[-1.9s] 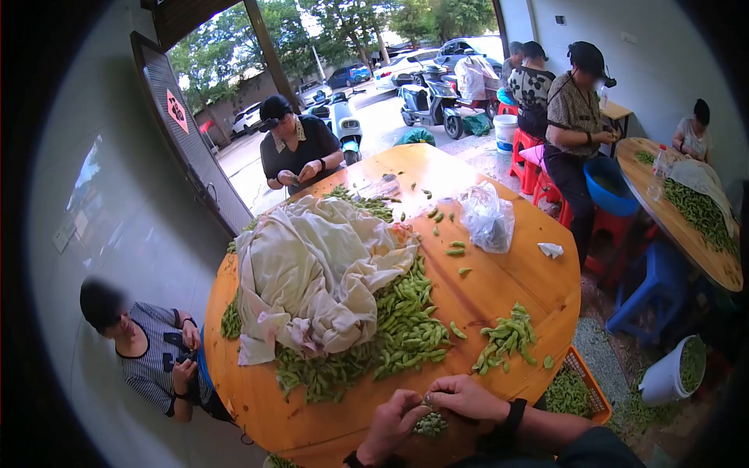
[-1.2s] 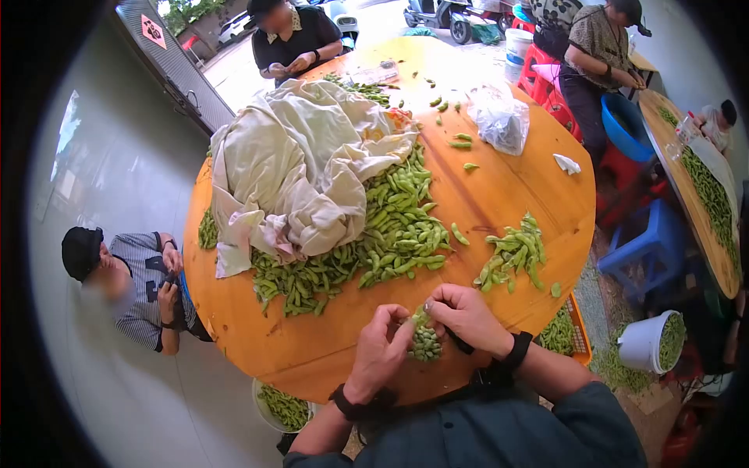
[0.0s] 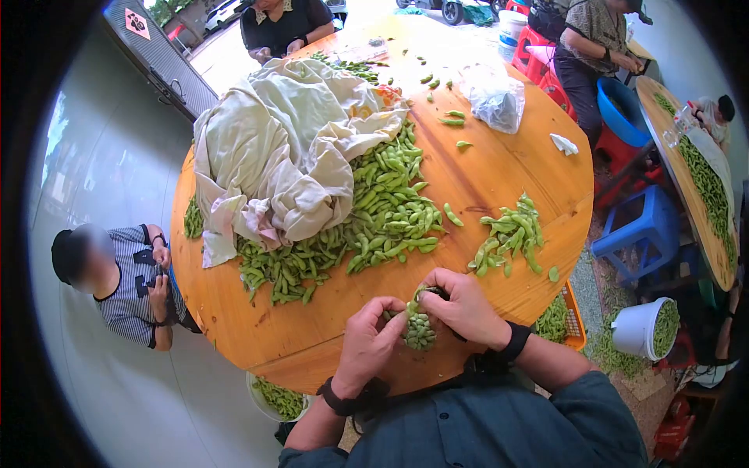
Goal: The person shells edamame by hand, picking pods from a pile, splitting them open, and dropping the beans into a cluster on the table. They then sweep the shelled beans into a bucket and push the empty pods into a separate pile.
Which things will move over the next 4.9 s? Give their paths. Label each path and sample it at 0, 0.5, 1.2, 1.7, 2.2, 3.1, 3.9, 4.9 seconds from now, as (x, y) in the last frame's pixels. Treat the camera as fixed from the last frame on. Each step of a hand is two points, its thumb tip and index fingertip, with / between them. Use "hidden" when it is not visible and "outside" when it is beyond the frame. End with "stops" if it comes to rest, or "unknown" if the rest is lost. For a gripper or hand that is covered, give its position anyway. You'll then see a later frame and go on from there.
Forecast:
small black-handled knife: (438, 292) (438, 295) (453, 333) (491, 262) (475, 274) (445, 294) (436, 295) hidden
green edamame pod: (413, 304) (419, 299) (416, 301) (476, 263) hidden hidden hidden hidden
left hand: (401, 314)/(402, 309) (409, 316)/(402, 306) (408, 313)/(409, 309) (376, 315)/(387, 304) (371, 358)/(359, 340) (392, 263)/(388, 255) (418, 305)/(419, 291) (418, 310)/(409, 305)
right hand: (423, 297)/(421, 297) (424, 302)/(424, 293) (419, 307)/(416, 299) (485, 268)/(477, 259) (478, 292)/(474, 278) (449, 297)/(439, 286) (431, 298)/(425, 290) (427, 304)/(425, 296)

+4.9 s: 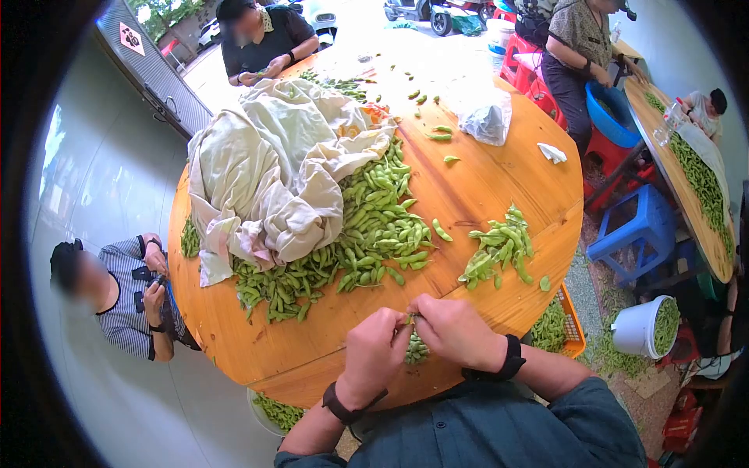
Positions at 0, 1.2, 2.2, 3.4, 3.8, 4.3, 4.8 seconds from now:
small black-handled knife: hidden hidden hidden (426, 319) (435, 303) (435, 316) (451, 352)
green edamame pod: (410, 317) (407, 323) (396, 306) (401, 325) (415, 309) (414, 323) (419, 337)
left hand: (408, 325)/(400, 321) (406, 327)/(404, 332) (391, 305)/(401, 307) (398, 325)/(410, 343) (401, 329)/(393, 325) (422, 337)/(411, 335) (422, 342)/(420, 344)

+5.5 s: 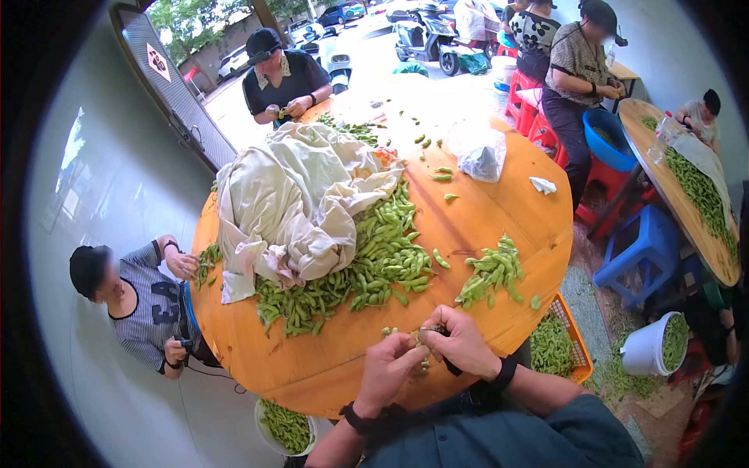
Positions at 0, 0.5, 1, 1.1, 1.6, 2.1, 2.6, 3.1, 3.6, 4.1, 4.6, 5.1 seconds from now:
small black-handled knife: (448, 360) (454, 365) hidden hidden hidden hidden hidden hidden hidden hidden (447, 318) hidden
green edamame pod: (418, 337) (426, 341) (398, 327) (399, 327) (415, 334) (414, 336) (412, 335) hidden hidden hidden hidden hidden
green edamame pod: (440, 259) (440, 259) (440, 259) (440, 259) (440, 259) (440, 259) (440, 259) (440, 259) (445, 263) (429, 270) (416, 309) (421, 331)
left hand: (423, 348)/(419, 348) (419, 340)/(423, 348) (391, 321)/(398, 327) (391, 319)/(398, 323) (408, 330)/(411, 328) (410, 331)/(414, 335) (410, 331)/(416, 340) (395, 338)/(391, 334) (438, 274)/(444, 262) (422, 275)/(424, 270) (415, 309)/(416, 308) (415, 337)/(414, 334)
right hand: (421, 334)/(425, 333) (428, 329)/(430, 330) (462, 293)/(463, 288) (476, 281)/(478, 274) (468, 291)/(471, 278) (421, 353)/(432, 341) (422, 344)/(430, 340) (466, 276)/(470, 276) (471, 292)/(469, 286) (468, 302)/(463, 296) (441, 319)/(434, 315) (432, 333)/(426, 336)

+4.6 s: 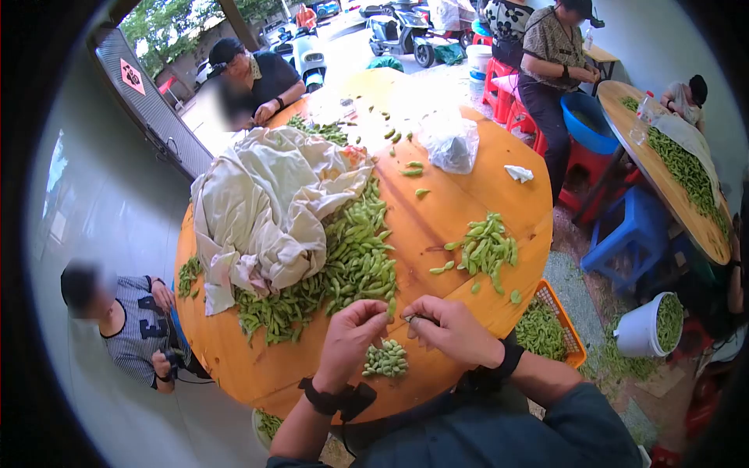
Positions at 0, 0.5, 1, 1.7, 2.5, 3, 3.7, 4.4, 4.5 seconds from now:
small black-handled knife: (421, 319) hidden hidden hidden (411, 358) (414, 353) hidden hidden hidden
green edamame pod: (390, 311) (395, 333) (388, 343) (378, 345) (374, 337) (377, 330) (381, 333) (374, 334) (382, 334)
left hand: (386, 312)/(388, 311) (389, 340)/(388, 337) (381, 351)/(377, 349) (368, 348)/(369, 345) (373, 343)/(371, 340) (379, 339)/(371, 335) (381, 341)/(373, 337) (368, 338)/(369, 335) (375, 339)/(377, 337)
right hand: (415, 321)/(407, 316) (406, 335)/(401, 338) (396, 341)/(389, 335) (384, 343)/(380, 343) (374, 331)/(376, 336) (376, 323)/(380, 333) (385, 331)/(386, 333) (428, 301)/(439, 296) (434, 298)/(445, 294)

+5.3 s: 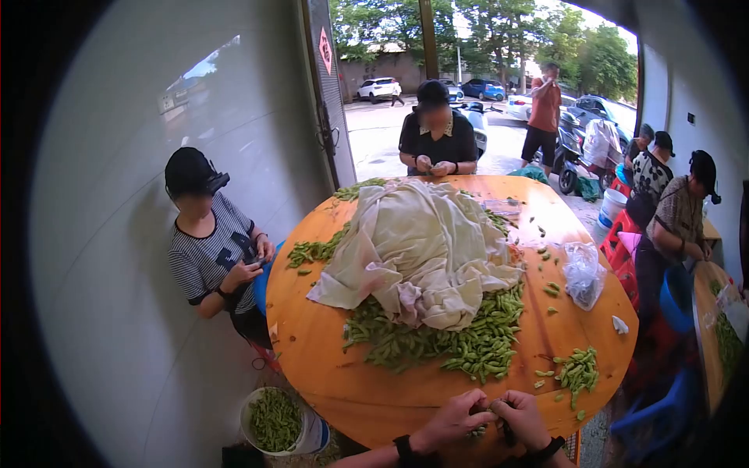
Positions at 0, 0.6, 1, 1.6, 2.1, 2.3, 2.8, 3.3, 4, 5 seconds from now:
small black-handled knife: (507, 431) (497, 430) (495, 421) (518, 421) (504, 401) (505, 403) hidden hidden (523, 396) (515, 398)
green edamame pod: (487, 406) (481, 406) (479, 402) (466, 402) (476, 404) (476, 407) (536, 376) (544, 374) stops
green edamame pod: hidden hidden hidden hidden hidden hidden hidden hidden (490, 372) (503, 392)
left hand: (492, 412)/(486, 407) (478, 400)/(480, 405) (471, 388)/(476, 392) (468, 394)/(471, 389) (477, 398)/(476, 394) (482, 399)/(483, 398) (468, 398)/(470, 393) (474, 383)/(476, 376) (487, 380)/(494, 367) (498, 402)/(496, 394)
right hand: (494, 401)/(493, 410) (487, 398)/(485, 407) (489, 392)/(487, 401) (511, 385)/(510, 391) (490, 405)/(488, 398) (491, 404)/(493, 400) (536, 384)/(541, 379) (486, 414)/(490, 410) (525, 397)/(522, 389) (511, 397)/(504, 400)

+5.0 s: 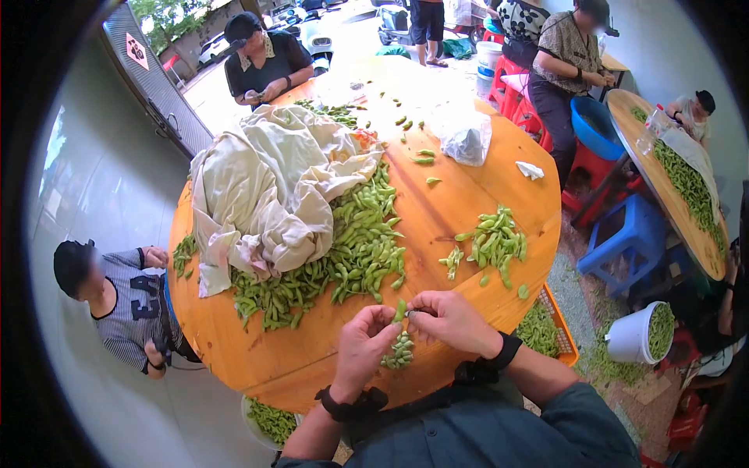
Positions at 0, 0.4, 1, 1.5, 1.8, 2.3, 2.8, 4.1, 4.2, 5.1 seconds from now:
small black-handled knife: (419, 311) hidden hidden hidden hidden hidden hidden (403, 327) (403, 325) (404, 313)
green edamame pod: (400, 310) (402, 315) (396, 325) (393, 329) (386, 331) (384, 335) (381, 330) (384, 331) (383, 331) (383, 321)
left hand: (399, 324)/(394, 314) (400, 329)/(391, 323) (393, 335)/(390, 331) (394, 337)/(385, 332) (378, 330)/(386, 339) (378, 331)/(377, 335) (380, 333)/(383, 340) (382, 336)/(378, 333) (380, 336)/(375, 331) (380, 327)/(375, 318)
right hand: (412, 313)/(408, 317) (412, 315)/(407, 311) (403, 325)/(407, 321) (404, 328)/(406, 329) (396, 333)/(400, 335) (389, 336)/(393, 329) (388, 328)/(398, 328) (391, 334)/(394, 336) (390, 331)/(394, 328) (393, 317)/(396, 312)

